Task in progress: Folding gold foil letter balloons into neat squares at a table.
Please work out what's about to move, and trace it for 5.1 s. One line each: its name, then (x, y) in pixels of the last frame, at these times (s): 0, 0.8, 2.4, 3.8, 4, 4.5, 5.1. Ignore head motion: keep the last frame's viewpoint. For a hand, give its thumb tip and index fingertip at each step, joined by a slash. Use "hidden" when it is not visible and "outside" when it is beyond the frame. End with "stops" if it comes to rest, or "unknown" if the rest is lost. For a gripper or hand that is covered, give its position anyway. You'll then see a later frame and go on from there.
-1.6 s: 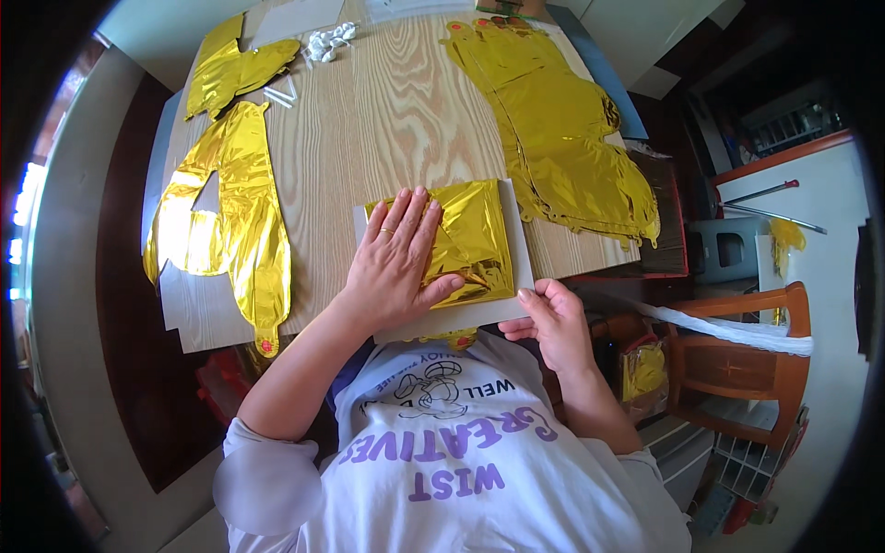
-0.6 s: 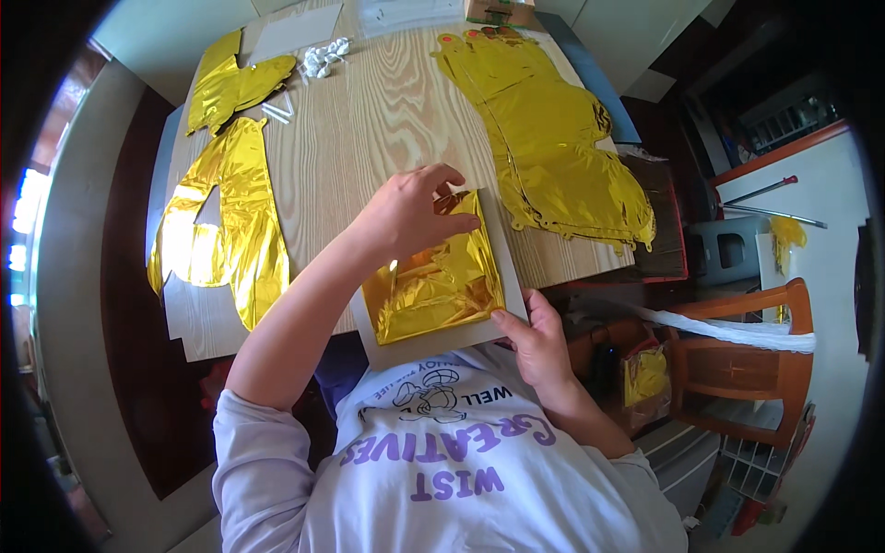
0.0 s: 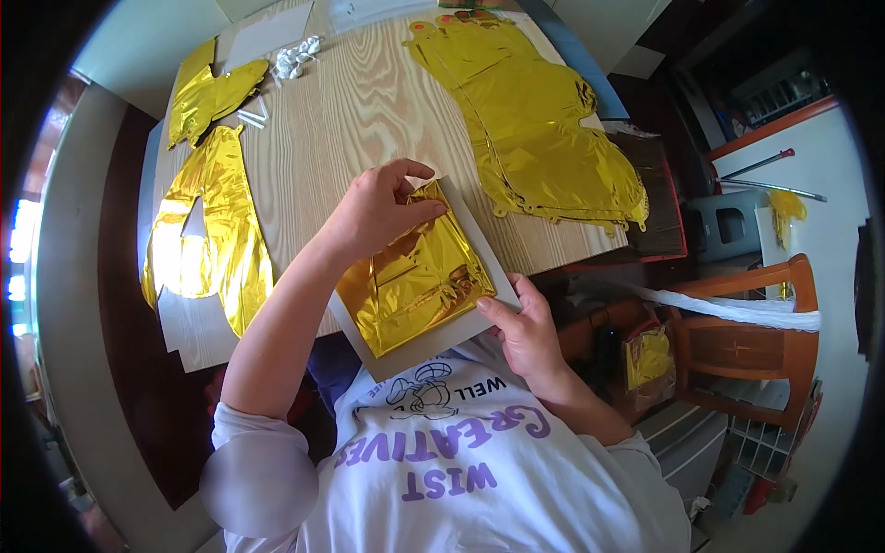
folded gold foil balloon: (412, 271) (408, 279) (415, 271) (404, 264) (392, 268) (394, 266) (398, 263)
grey cardboard sheet: (431, 337) (434, 342) (424, 335) (392, 335) stops
left hand: (439, 210)/(423, 180) (431, 190)/(420, 191) (407, 216)/(393, 199) (408, 290)/(372, 217) (370, 302)/(327, 229) (419, 338)/(380, 267) (411, 286)/(357, 227)
right hand: (484, 296)/(483, 283) (486, 290)/(486, 282) (483, 288)/(493, 281) (422, 258)/(430, 192) unknown

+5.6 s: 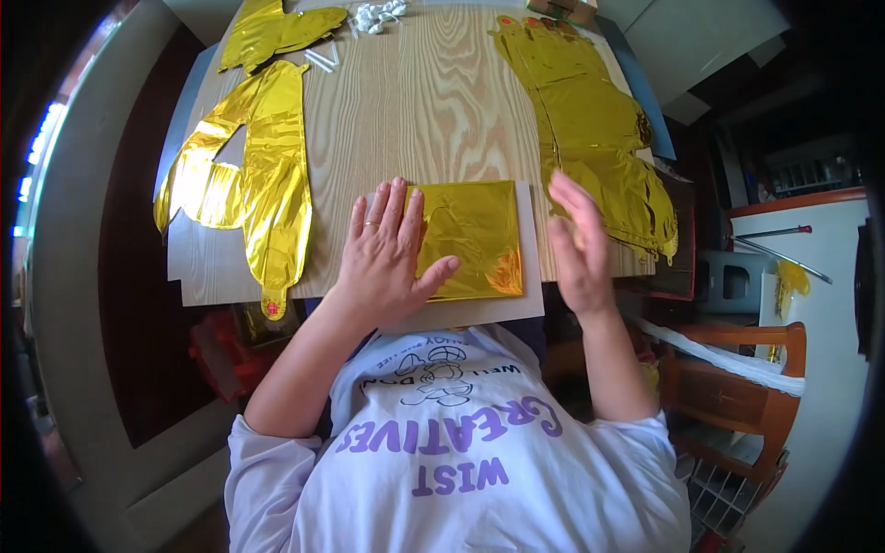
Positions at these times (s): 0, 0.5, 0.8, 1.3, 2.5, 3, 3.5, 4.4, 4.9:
folded gold foil balloon: (459, 241) (456, 241) (458, 241) (454, 241) (442, 198) (446, 193) stops
grey cardboard sheet: (467, 311) (463, 312) (550, 275) (544, 98) (404, 123) (408, 124) (409, 121) (454, 103) (454, 103)
left hand: (451, 263)/(414, 192) (438, 250)/(421, 196) (440, 247)/(422, 193) (439, 250)/(420, 192) (349, 189)/(373, 133) (363, 156)/(379, 127) (387, 169)/(379, 132) (419, 182)/(414, 135) (424, 172)/(426, 131)
right hand: (539, 229)/(548, 194) (520, 291)/(512, 301) (609, 295)/(600, 302) (592, 168)/(595, 173) (479, 139)/(463, 113) (483, 139)/(476, 115) (474, 137)/(472, 113) (518, 209)/(525, 229) (509, 201)/(512, 204)

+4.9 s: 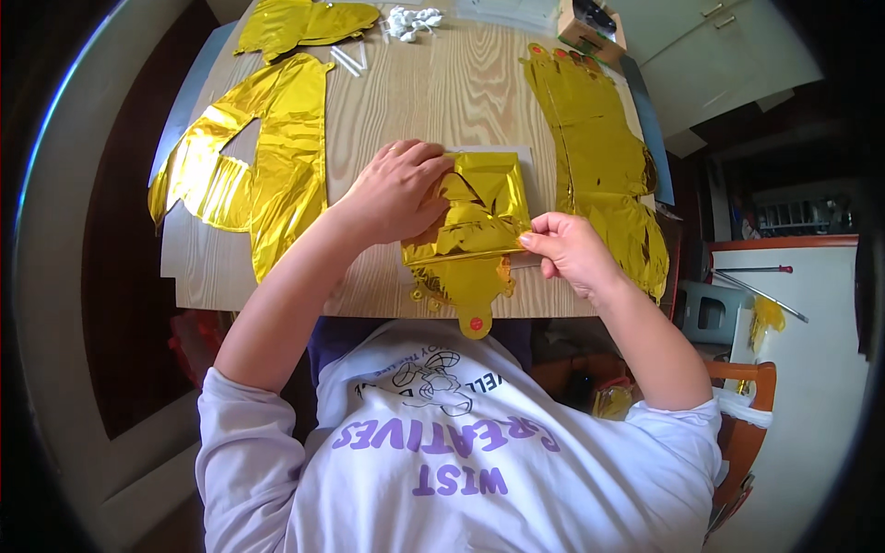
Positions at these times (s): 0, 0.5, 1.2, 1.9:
left hand: (444, 199)/(450, 156) (480, 193)/(494, 166) (490, 237)/(501, 168) (414, 260)/(426, 165)
right hand: (520, 236)/(521, 238) (527, 250)/(532, 221) (502, 190)/(512, 153) unknown

